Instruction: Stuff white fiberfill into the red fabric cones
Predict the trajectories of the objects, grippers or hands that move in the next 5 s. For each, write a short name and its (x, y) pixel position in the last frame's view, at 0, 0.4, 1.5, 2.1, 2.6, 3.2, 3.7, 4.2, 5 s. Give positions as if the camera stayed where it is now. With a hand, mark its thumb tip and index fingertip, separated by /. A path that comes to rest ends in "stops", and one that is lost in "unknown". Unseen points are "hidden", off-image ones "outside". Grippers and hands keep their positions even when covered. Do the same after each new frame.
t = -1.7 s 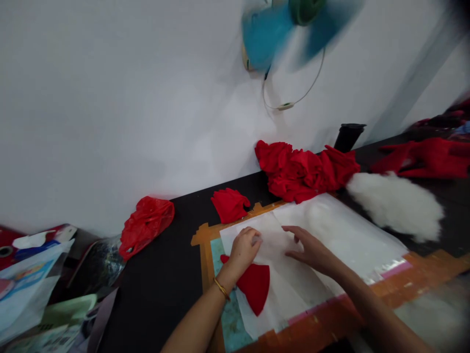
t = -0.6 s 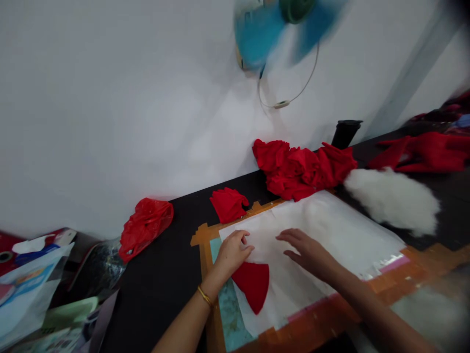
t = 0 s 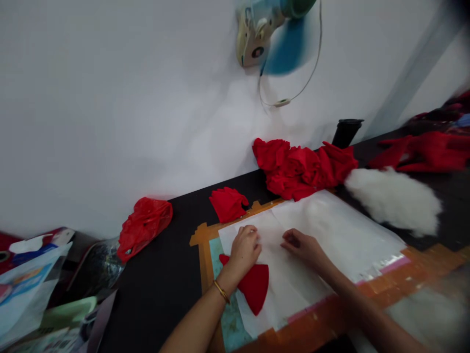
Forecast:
red fabric cone: (253, 283) (253, 283) (243, 267) (238, 267) (233, 267) (240, 269) (233, 269) (242, 276) (244, 274)
white fiberfill tuft: (270, 243) (259, 245) (275, 295) (264, 281) (255, 271) (256, 298) (253, 281) hidden hidden
left hand: (259, 247)/(263, 241) (249, 249)/(249, 247) (254, 275)/(258, 271) (238, 279)/(216, 258) (234, 255)/(229, 250) (251, 269)/(235, 248) (226, 253)/(235, 250) (242, 262)/(244, 255) (238, 254)/(239, 253)
right hand: (282, 244)/(283, 239) (278, 254)/(258, 232) (274, 277)/(268, 275) unknown

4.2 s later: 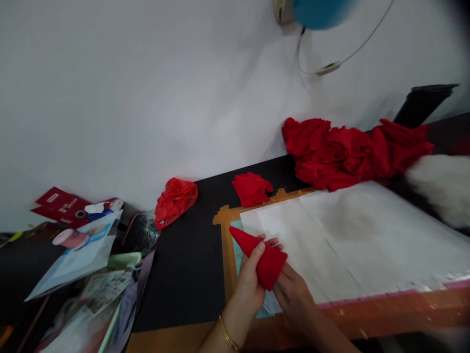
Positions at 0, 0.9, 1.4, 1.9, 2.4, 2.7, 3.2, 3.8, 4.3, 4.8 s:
red fabric cone: (263, 257) (265, 256) (258, 252) (270, 262) (266, 263) (247, 246) (256, 248) (255, 250) (249, 245) (260, 250)
white fiberfill tuft: hidden hidden hidden hidden hidden (256, 249) hidden hidden (260, 256) (285, 264)
left hand: (264, 244)/(266, 238) (260, 236)/(260, 236) (258, 238)/(254, 237) (275, 254)/(261, 240) (257, 241)/(259, 240) (233, 231)/(244, 229) (252, 242)/(258, 240) (259, 244)/(259, 237) (253, 238)/(252, 230) (258, 240)/(259, 233)
right hand: (273, 273)/(260, 262) (275, 278)/(264, 276) (278, 276)/(264, 271) (268, 273)/(258, 265) unknown

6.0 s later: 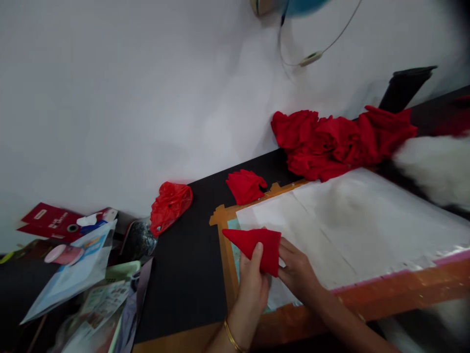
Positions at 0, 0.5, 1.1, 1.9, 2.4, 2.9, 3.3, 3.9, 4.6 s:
red fabric cone: hidden hidden hidden hidden hidden hidden (224, 188) (260, 255) (257, 272)
white fiberfill tuft: hidden hidden hidden hidden hidden hidden hidden (350, 204) (305, 222)
left hand: (259, 241)/(256, 231) (269, 243)/(261, 228) (255, 248)/(248, 228) (259, 257)/(256, 240) (252, 246)/(252, 236) (245, 189)/(244, 183) (235, 188)/(238, 189) (259, 263)/(264, 268) (300, 239)/(296, 219)
right hand: (270, 255)/(259, 245) (279, 241)/(275, 237) (283, 241)/(277, 228) (262, 247)/(256, 233) unknown

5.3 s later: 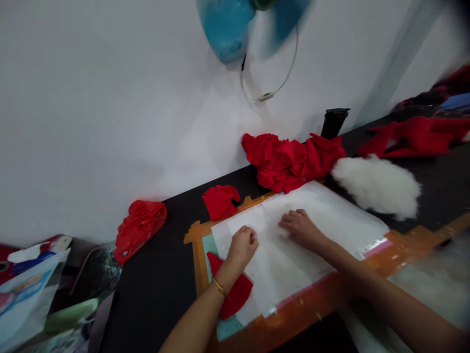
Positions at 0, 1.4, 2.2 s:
red fabric cone: (231, 289) (233, 260) (239, 259)
white fiberfill tuft: (270, 236) (260, 277) hidden
left hand: (252, 241)/(257, 240) (235, 268)/(239, 272) (256, 272)/(261, 266)
right hand: (292, 230)/(282, 229) (268, 269)/(263, 268) (253, 271)/(248, 273)

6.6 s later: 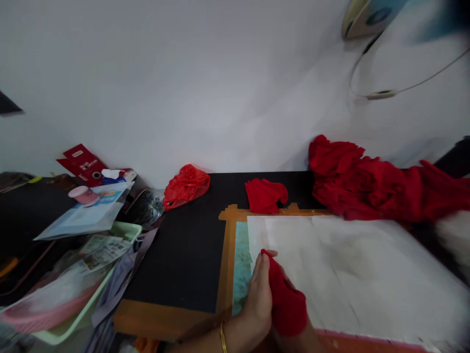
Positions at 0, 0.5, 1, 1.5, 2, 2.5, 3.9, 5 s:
red fabric cone: (285, 298) (286, 283) (284, 262) (295, 267) stops
white fiberfill tuft: (348, 257) (348, 257) (348, 257) (326, 251) (316, 249) (311, 252) (307, 250) (307, 254)
left hand: (266, 255)/(275, 256) (269, 243)/(265, 239) (269, 231)/(260, 223) (342, 270)/(337, 242) (304, 251)/(310, 251) (307, 256)/(311, 239) (317, 251)/(311, 254) (304, 249)/(308, 255)

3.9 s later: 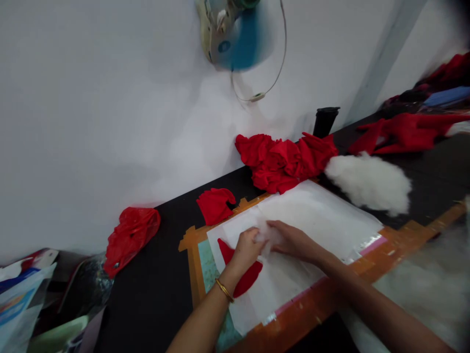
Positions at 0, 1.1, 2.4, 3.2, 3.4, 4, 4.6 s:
white fiberfill tuft: (267, 236) (269, 240) (276, 239) (263, 239) (261, 235) (267, 235) (279, 236)
left hand: (265, 238)/(262, 244) (257, 242)/(261, 245) (275, 246)/(274, 236) (250, 243)/(251, 234) (254, 239)/(251, 225) (261, 249)/(263, 224) (269, 240)/(271, 245)
right hand: (274, 244)/(267, 227) (281, 244)/(276, 242) (286, 239)/(283, 239) (276, 248)/(265, 225) (268, 250)/(259, 224) (273, 245)/(265, 222) (298, 224)/(299, 226)

